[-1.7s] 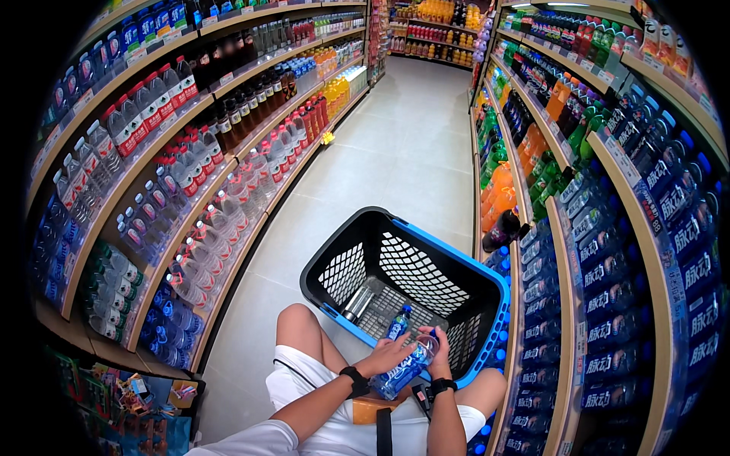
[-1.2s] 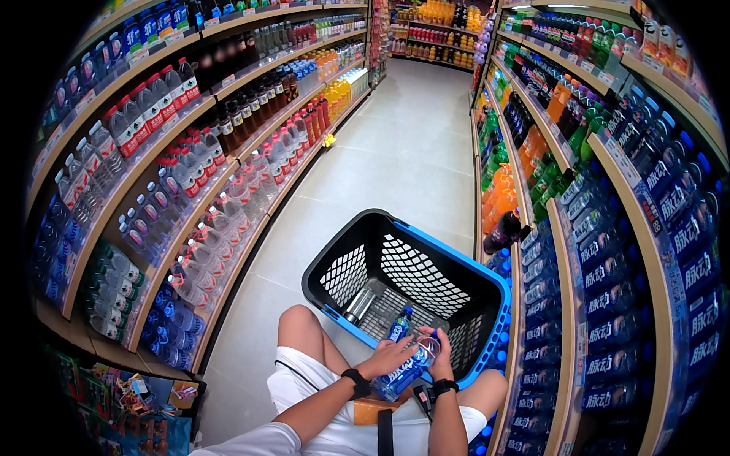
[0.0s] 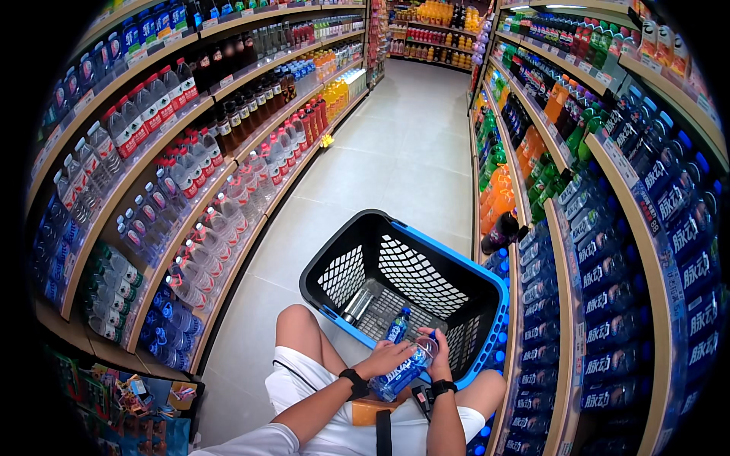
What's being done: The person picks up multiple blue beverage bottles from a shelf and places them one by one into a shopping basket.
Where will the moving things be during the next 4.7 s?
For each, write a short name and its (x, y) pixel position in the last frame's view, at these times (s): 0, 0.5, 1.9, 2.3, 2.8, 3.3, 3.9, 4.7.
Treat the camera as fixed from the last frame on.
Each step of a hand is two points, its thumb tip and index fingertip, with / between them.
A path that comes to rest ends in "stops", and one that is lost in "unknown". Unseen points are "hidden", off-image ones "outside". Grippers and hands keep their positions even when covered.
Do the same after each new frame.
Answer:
right hand: (440, 329)/(420, 330) (440, 328)/(422, 328) (440, 328)/(422, 327) (438, 328)/(432, 322) stops

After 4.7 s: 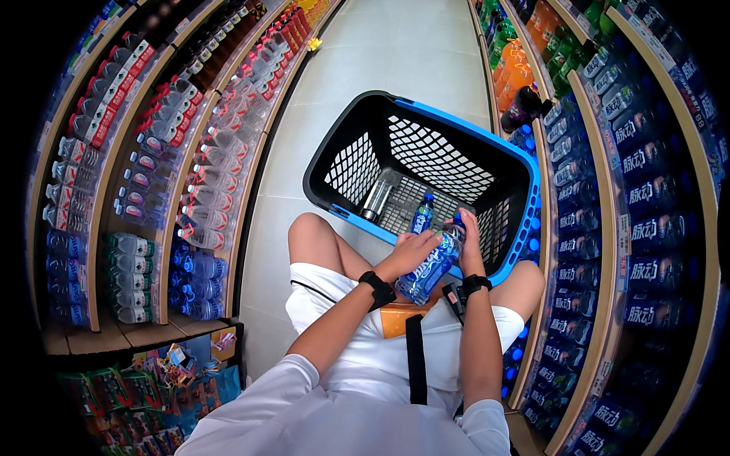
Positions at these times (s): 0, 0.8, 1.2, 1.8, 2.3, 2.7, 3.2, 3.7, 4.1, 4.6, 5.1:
blue beverage bottle: (431, 264) (432, 264) (432, 263) (431, 263) (431, 263) (430, 264) (432, 264) (431, 264) (434, 262) (433, 263) (467, 244)
left hand: (432, 247)/(439, 243) (432, 247)/(439, 244) (431, 246)/(438, 243) (433, 244)/(436, 244) (430, 242)/(434, 244) (431, 243)/(436, 242) (432, 243)/(436, 243) (430, 247)/(438, 240) (435, 239)/(439, 242) (441, 238)/(442, 230) (441, 231)/(436, 217)
right hand: (465, 213)/(459, 209) (466, 211)/(453, 219) (464, 211)/(452, 219) (461, 212)/(451, 218) (461, 211)/(454, 219) (462, 212)/(453, 218) (464, 211)/(452, 218) (464, 210)/(450, 218) (464, 210)/(450, 217) (464, 211)/(451, 220) (514, 220)/(503, 223)

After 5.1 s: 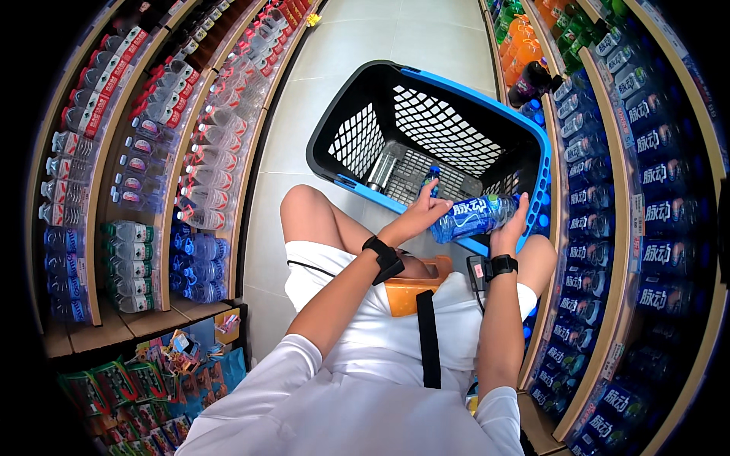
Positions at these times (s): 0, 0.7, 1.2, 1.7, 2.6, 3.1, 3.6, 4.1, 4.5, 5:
blue beverage bottle: (477, 217) (473, 217) (470, 225) (465, 221) (440, 195) stops
blue beverage bottle with lime label: hidden hidden hidden hidden (633, 391) (627, 406) (633, 388) (588, 315) (500, 265) (457, 244)
left hand: (450, 203)/(444, 189) (452, 219)/(453, 201) (450, 224)/(454, 215) (449, 225)/(453, 216) (432, 222)/(439, 217) (438, 228)/(443, 222) (440, 230)/(444, 222) (444, 240)/(447, 226) (442, 269)/(448, 235) (456, 265)/(449, 232)
right hand: (525, 193)/(513, 196) (480, 224)/(493, 211) (476, 236)/(487, 222) (473, 237)/(480, 228) (535, 214)/(538, 207) (640, 409)/(657, 410) (646, 375)/(652, 375) (631, 360)/(645, 335) (529, 254)/(534, 250) (483, 202)/(481, 205)

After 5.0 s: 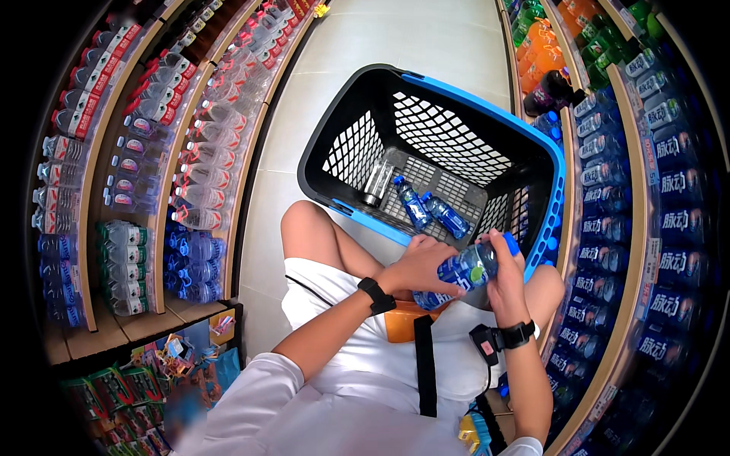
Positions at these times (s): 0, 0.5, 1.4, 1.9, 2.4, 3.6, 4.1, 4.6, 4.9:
blue beverage bottle with lime label: (462, 272) (461, 250) (461, 251) (461, 250) (462, 249) (458, 249) (454, 243) stops
left hand: (458, 297)/(454, 258) (476, 258)/(452, 249) (467, 257)/(445, 246) (469, 258)/(444, 243) (469, 258)/(447, 242) (465, 253)/(446, 237) (463, 246)/(439, 243) (460, 245)/(435, 245) (454, 245)/(433, 245)
right hand: (494, 232)/(491, 234) (483, 234)/(476, 226) (486, 250)/(481, 235) (490, 248)/(488, 230) (494, 246)/(492, 229) (490, 245)/(491, 229) (486, 245)/(484, 228) (482, 241)/(479, 227) (466, 246)/(464, 234)

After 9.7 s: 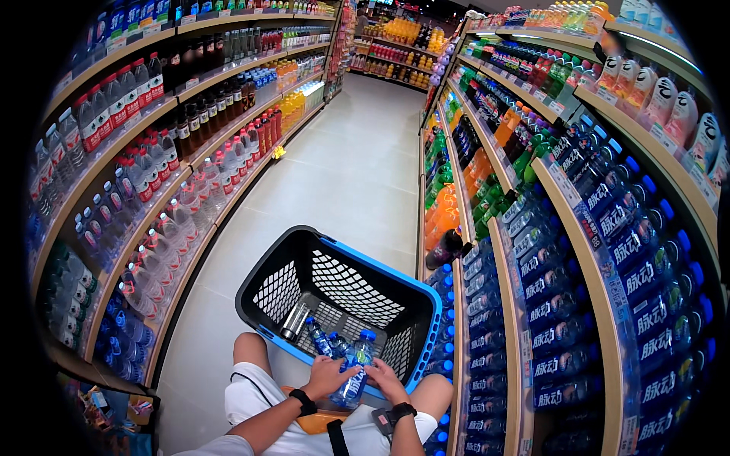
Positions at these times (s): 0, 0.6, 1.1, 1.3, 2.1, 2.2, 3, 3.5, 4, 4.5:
left hand: (358, 371)/(345, 369) (358, 371)/(345, 369) (353, 372)/(342, 354) (355, 376)/(345, 352) (351, 378)/(349, 350) (351, 378)/(348, 350) (354, 377)/(351, 351) (354, 376)/(351, 354) stops
right hand: (365, 366)/(364, 359) (367, 366)/(365, 359) (365, 365)/(364, 358) (369, 364)/(367, 357) (375, 360)/(369, 354) (375, 360)/(369, 354) (383, 357)/(375, 353) stops

